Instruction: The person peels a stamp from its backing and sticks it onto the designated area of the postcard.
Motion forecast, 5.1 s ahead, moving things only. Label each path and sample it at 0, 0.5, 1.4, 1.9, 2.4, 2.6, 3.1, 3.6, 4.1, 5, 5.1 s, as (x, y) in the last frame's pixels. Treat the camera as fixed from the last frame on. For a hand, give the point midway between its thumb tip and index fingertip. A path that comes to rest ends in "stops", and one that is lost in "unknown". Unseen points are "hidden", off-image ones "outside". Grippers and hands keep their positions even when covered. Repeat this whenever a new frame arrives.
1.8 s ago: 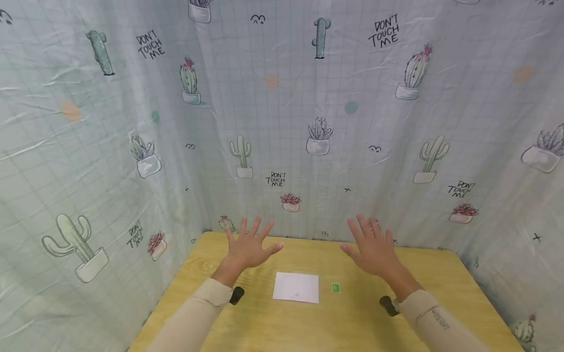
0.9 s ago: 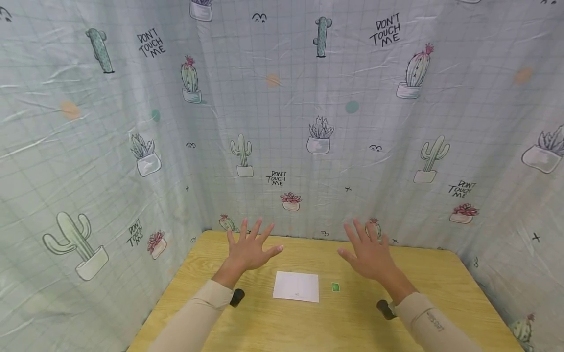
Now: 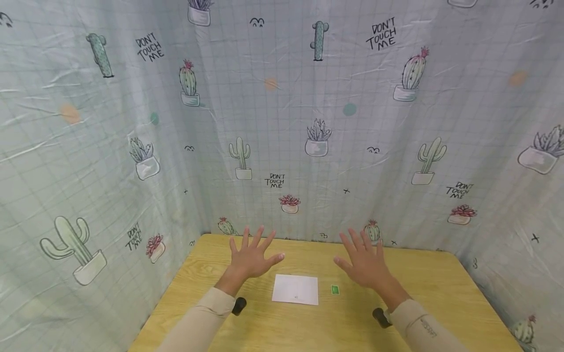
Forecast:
right hand: (337, 247) (334, 249) (334, 254) (334, 258) (334, 260) (333, 262) (331, 263) (333, 266) (333, 268) (333, 275) (333, 275)

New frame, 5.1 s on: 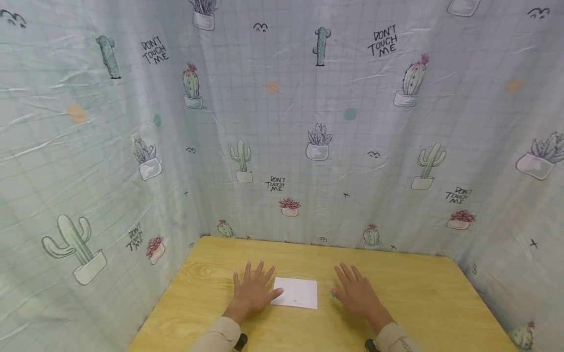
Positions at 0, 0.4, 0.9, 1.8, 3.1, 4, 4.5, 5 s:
left hand: (275, 279) (274, 283) (276, 286) (278, 291) stops
right hand: (333, 279) (334, 281) (333, 286) (330, 294) (335, 294) (337, 298) stops

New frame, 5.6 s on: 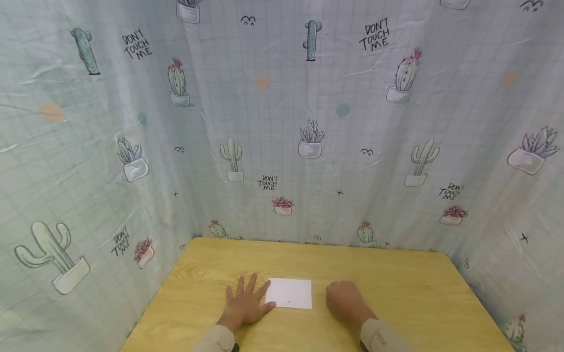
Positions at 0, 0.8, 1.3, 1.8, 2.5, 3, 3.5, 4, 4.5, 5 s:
green postage stamp: hidden hidden hidden (325, 283) (328, 275) (328, 270) (326, 267) (322, 269) (318, 272) (318, 276)
small white stamp backing paper: hidden hidden hidden (325, 283) (328, 275) (328, 270) (326, 267) (322, 269) (318, 272) (318, 276)
right hand: (332, 300) (327, 294) (327, 292) (327, 288) (328, 283) (330, 278) (328, 275) (326, 276) (321, 279) (322, 281)

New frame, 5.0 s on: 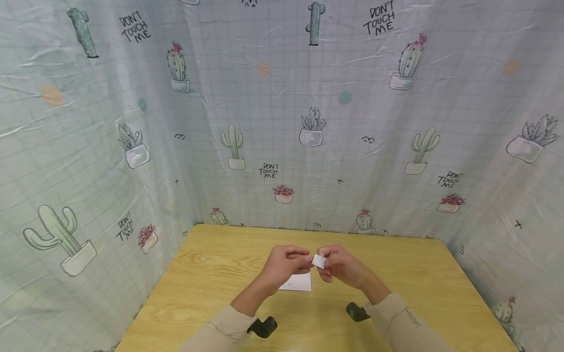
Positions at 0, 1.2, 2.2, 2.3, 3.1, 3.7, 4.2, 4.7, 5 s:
green postage stamp: (319, 261) (320, 257) (315, 253) (315, 253) (314, 252) (317, 251) (312, 249) (307, 246) (304, 246)
small white stamp backing paper: (319, 261) (320, 257) (315, 253) (315, 253) (315, 251) (322, 245) (333, 240) (352, 244) (364, 250)
left hand: (309, 257) (315, 258) (311, 252) (311, 252) (312, 249) (312, 248) (306, 247) (300, 245) (298, 243)
right hand: (323, 266) (318, 256) (315, 258) (315, 257) (316, 250) (321, 242) (335, 241) (354, 244) (365, 250)

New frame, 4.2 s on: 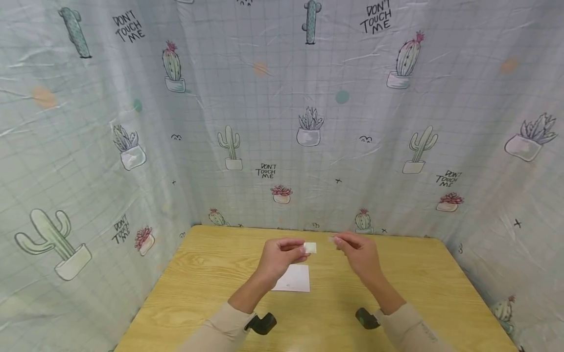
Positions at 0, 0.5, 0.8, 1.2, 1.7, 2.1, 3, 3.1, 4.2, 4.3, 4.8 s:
small white stamp backing paper: (331, 240) (350, 243) (362, 250) (345, 301) stops
right hand: (333, 240) (352, 244) (363, 250) (375, 256) (370, 260) (343, 260) (319, 254) stops

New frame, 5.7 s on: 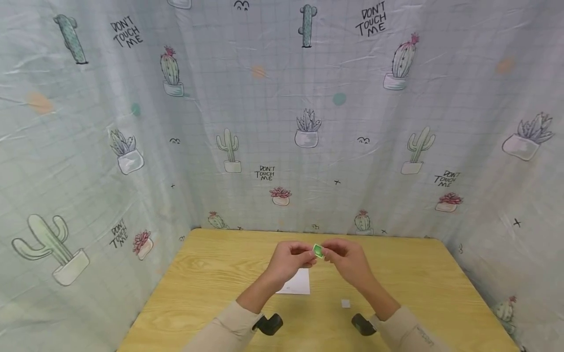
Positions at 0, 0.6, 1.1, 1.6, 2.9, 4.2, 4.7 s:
green postage stamp: (318, 250) (317, 253) (316, 258) (315, 257) (313, 256) (306, 262) (304, 266)
left hand: (314, 253) (313, 254) (312, 258) (295, 257) (271, 277) (270, 282) unknown
right hand: (319, 250) (318, 254) (318, 261) (318, 260) (316, 260) (308, 266) (305, 270)

